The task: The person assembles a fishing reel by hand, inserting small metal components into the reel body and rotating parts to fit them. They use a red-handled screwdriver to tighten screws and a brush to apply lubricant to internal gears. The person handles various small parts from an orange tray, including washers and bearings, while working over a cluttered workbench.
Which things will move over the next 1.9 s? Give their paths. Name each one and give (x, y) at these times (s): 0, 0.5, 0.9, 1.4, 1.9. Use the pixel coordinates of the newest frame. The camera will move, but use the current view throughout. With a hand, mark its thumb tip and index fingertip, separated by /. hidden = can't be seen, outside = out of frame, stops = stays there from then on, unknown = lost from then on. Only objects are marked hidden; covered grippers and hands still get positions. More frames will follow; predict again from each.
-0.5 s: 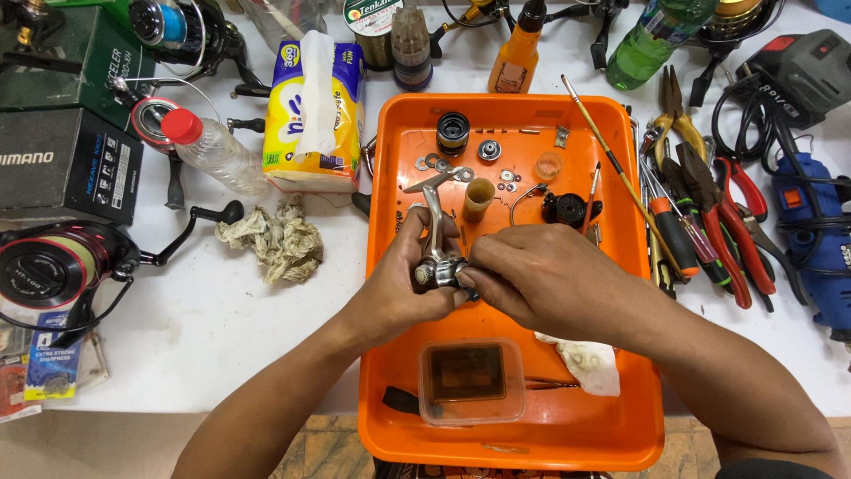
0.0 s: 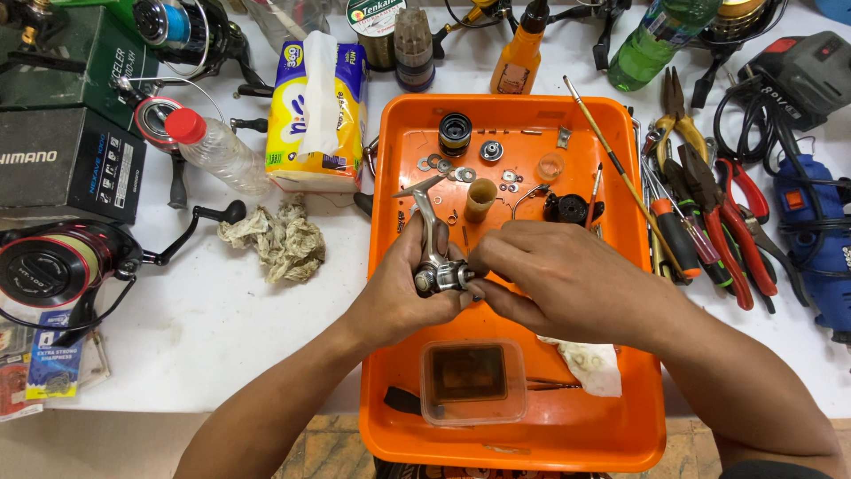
silver fishing reel body: (437, 267) (435, 257) (434, 246) (401, 216) (386, 224)
left hand: (462, 297)/(445, 256) (453, 283)/(438, 247) (457, 277)/(436, 239) (390, 214)/(408, 197) (382, 196)/(397, 206)
right hand: (471, 284)/(489, 278) (472, 265)/(479, 268) (476, 248)/(476, 238) (524, 197)/(520, 187) (499, 213)/(499, 208)

